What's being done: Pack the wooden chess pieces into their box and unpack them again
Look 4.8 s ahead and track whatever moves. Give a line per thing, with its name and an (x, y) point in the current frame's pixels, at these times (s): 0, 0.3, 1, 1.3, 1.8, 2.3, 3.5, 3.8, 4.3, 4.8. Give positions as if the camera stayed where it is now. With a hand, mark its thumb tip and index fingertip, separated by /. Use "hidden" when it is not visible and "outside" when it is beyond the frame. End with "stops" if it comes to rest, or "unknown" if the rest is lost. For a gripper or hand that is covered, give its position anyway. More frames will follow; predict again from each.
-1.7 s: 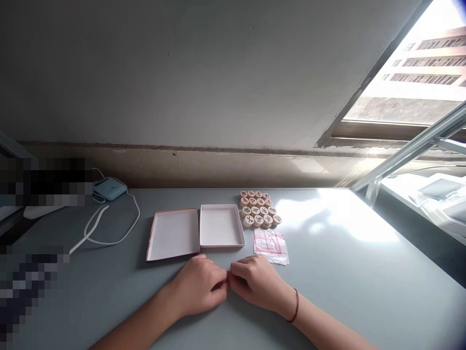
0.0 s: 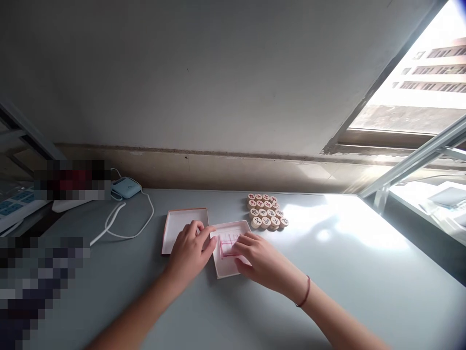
white square box base: (232, 249) (232, 249) (233, 251) (234, 257) (234, 258) (236, 260) stops
folded red-lined chessboard sheet: (232, 245) (231, 247) (234, 251) (232, 260) stops
round wooden chess piece: (251, 196) (251, 196) (251, 196) hidden hidden hidden (235, 236) (235, 234) (223, 239) (219, 236)
left hand: (213, 238)/(215, 233) (212, 236)/(213, 226) (210, 230)/(216, 229) (209, 232)/(216, 229) (210, 231)/(211, 236) (211, 231)/(213, 236) (221, 243)/(223, 244) (220, 242)/(223, 229) (215, 248)/(221, 231) (212, 248)/(222, 235)
right hand: (240, 257)/(233, 261) (234, 257)/(233, 262) (235, 261)/(229, 258) (247, 214)/(243, 211) (250, 199)/(245, 200) (246, 197)/(242, 197) (233, 234)/(233, 229) (235, 240)/(229, 232) (225, 245)/(220, 245) (226, 243)/(222, 246)

